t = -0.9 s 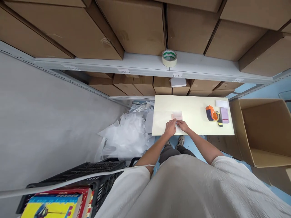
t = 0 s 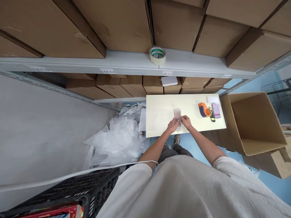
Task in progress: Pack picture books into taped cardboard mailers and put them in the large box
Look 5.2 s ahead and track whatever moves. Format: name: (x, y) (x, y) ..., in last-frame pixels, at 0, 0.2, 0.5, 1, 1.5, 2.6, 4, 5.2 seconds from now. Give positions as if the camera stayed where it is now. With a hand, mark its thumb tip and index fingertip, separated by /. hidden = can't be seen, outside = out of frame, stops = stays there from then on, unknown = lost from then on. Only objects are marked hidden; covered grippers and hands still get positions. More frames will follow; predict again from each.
small pink picture book: (177, 117) (174, 118) (171, 120) (170, 119) (182, 117) (173, 117) stops
translucent white foam wrapping sheet: (176, 118) (174, 118) (170, 120) (169, 120) (181, 118) (172, 118) (173, 118) (171, 119)
black and yellow utility knife: (212, 116) (212, 116) (212, 116) (212, 116) (212, 116) (212, 116) (211, 109) (162, 115)
left hand: (178, 121)/(178, 120) (176, 120)/(176, 120) (167, 120)/(169, 121) (165, 123)/(165, 119) (176, 124)/(178, 121) (180, 124)/(182, 120) (177, 126)/(180, 123) (152, 131)/(154, 127)
right hand: (180, 117)/(181, 119) (178, 115)/(177, 119) (176, 120)/(175, 120) (175, 121)/(175, 118) (185, 119)/(186, 116) (209, 120)/(209, 118) (212, 113)/(210, 111) (162, 117)/(163, 116)

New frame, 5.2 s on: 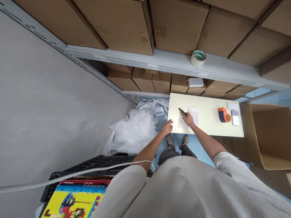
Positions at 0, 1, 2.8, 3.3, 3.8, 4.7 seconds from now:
small pink picture book: (193, 116) (193, 116) (193, 117) (194, 118) (191, 116) (182, 118)
translucent white foam wrapping sheet: (191, 117) (191, 118) (192, 117) (194, 118) (190, 116) (182, 118)
black and yellow utility knife: (183, 113) (185, 127) (244, 69) (246, 71) stops
left hand: (172, 126)/(174, 123) (171, 128)/(174, 124) (189, 119)/(190, 116) (189, 122)/(190, 119) (190, 119)/(189, 119) (178, 123)/(177, 117)
right hand: (183, 114)/(183, 114) (186, 130)/(187, 132) (241, 78)/(237, 75) (200, 118)/(199, 116) (195, 115)/(194, 116) (187, 121)/(186, 120)

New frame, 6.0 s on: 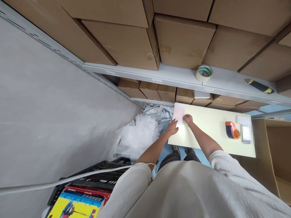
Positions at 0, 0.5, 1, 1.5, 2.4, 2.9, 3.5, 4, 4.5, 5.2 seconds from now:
cardboard mailer with white label: hidden hidden hidden hidden hidden hidden hidden hidden outside (214, 176)
left hand: (177, 128)/(178, 121) (182, 131)/(183, 124) (185, 148)/(184, 139) (171, 194)/(166, 184) outside outside outside outside outside (183, 170)/(185, 162)
right hand: (184, 118)/(184, 116) (192, 129)/(192, 128) (198, 142)/(196, 140) (178, 176)/(175, 174) outside outside outside outside outside (215, 155)/(219, 147)

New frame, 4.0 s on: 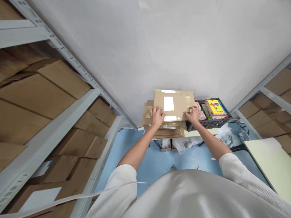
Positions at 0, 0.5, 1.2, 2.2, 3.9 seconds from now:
cardboard mailer with white label: (174, 105) (223, 113) outside outside outside
left hand: (163, 114)/(163, 109) (204, 115)/(205, 111) (263, 143)/(266, 143) (265, 148)/(268, 149) outside
right hand: (186, 112)/(189, 109) (229, 123)/(233, 121) outside outside outside

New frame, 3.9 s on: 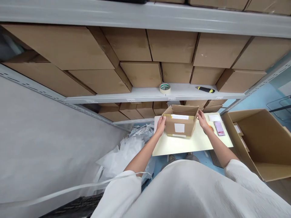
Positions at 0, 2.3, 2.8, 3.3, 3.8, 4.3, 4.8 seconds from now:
cardboard mailer with white label: (181, 122) (187, 130) (184, 130) (186, 129) (185, 129) (184, 131) (184, 132)
orange and blue tape dispenser: (211, 128) (211, 128) (211, 128) (206, 128) (207, 119) (190, 122) (192, 122)
left hand: (165, 116)/(166, 118) (178, 126)/(176, 123) (185, 135)/(186, 128) (184, 135)/(185, 128) (184, 135)/(185, 128) (183, 135)/(184, 128) (181, 121)/(182, 118)
right hand: (198, 114)/(197, 109) (197, 128)/(198, 125) (197, 125)/(197, 123) (206, 132)/(206, 131) (211, 122)/(209, 123) (196, 121)/(196, 122) (197, 121)/(197, 123)

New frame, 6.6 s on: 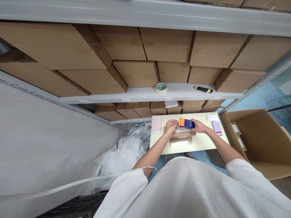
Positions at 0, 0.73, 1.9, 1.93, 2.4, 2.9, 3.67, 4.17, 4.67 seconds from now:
orange and blue tape dispenser: (187, 124) (185, 123) (184, 123) (184, 123) (181, 125) (180, 125) (188, 124) (186, 124) (186, 124)

